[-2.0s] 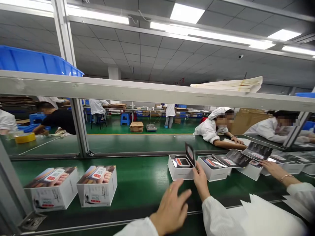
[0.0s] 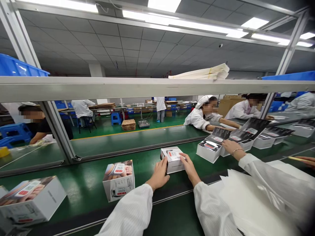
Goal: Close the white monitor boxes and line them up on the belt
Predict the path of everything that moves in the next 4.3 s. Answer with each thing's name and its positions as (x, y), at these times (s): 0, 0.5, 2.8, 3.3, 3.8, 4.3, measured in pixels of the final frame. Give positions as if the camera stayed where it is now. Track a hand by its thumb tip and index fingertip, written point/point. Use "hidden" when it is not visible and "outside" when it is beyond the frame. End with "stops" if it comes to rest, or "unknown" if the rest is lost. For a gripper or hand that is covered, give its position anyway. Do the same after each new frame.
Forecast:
white monitor box: (172, 159) (151, 176) (7, 209) stops
white monitor box: (209, 150) (209, 150) (163, 166) (155, 173) (115, 188) (54, 197)
left hand: (167, 177)/(168, 155) (158, 175)/(160, 156) (162, 180)/(164, 163) (154, 182)/(160, 161) (123, 189)/(133, 162) (122, 189)/(128, 160)
right hand: (181, 155)/(180, 154) (162, 163)/(160, 162) (175, 171)/(176, 162) (170, 160)/(165, 160) (179, 159)/(179, 156) unknown

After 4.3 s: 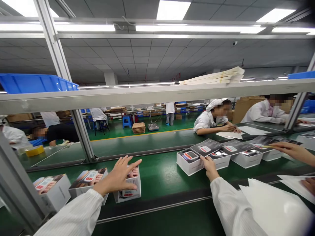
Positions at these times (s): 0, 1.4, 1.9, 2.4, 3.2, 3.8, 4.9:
white monitor box: hidden (144, 183) (74, 196) stops
white monitor box: (218, 158) (218, 158) (196, 162) (188, 161) (154, 182) (103, 185) (103, 185)
white monitor box: (246, 157) (246, 157) (246, 157) (246, 157) (246, 157) (201, 164) (178, 178)
left hand: (138, 188)/(142, 161) (149, 185)/(156, 163) (158, 179)/(160, 156) (182, 177)/(177, 156) (152, 185)/(159, 161) (173, 184)/(176, 163) (170, 184)/(175, 159)

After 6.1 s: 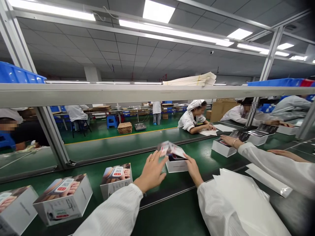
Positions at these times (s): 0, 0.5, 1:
white monitor box: (176, 159) (166, 163) (142, 182)
left hand: (164, 175)/(167, 157) (165, 179)/(163, 158) (151, 175)/(157, 159)
right hand: (186, 161)/(183, 154) (177, 158)/(175, 155) (156, 165)/(154, 165)

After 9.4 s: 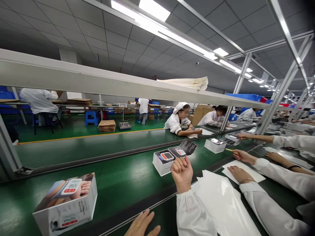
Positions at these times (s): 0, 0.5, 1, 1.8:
white monitor box: (164, 162) (160, 163) (152, 166) (142, 172)
right hand: (184, 156)/(185, 167) (175, 158)/(174, 161) (164, 162)/(162, 159) (152, 163)/(147, 164)

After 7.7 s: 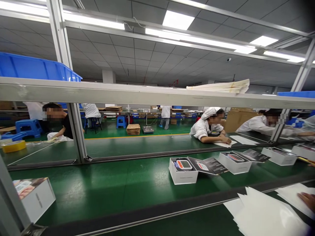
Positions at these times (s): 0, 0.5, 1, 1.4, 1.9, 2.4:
white monitor box: (183, 170) (175, 171) (168, 172) (161, 171) (157, 182) (142, 183)

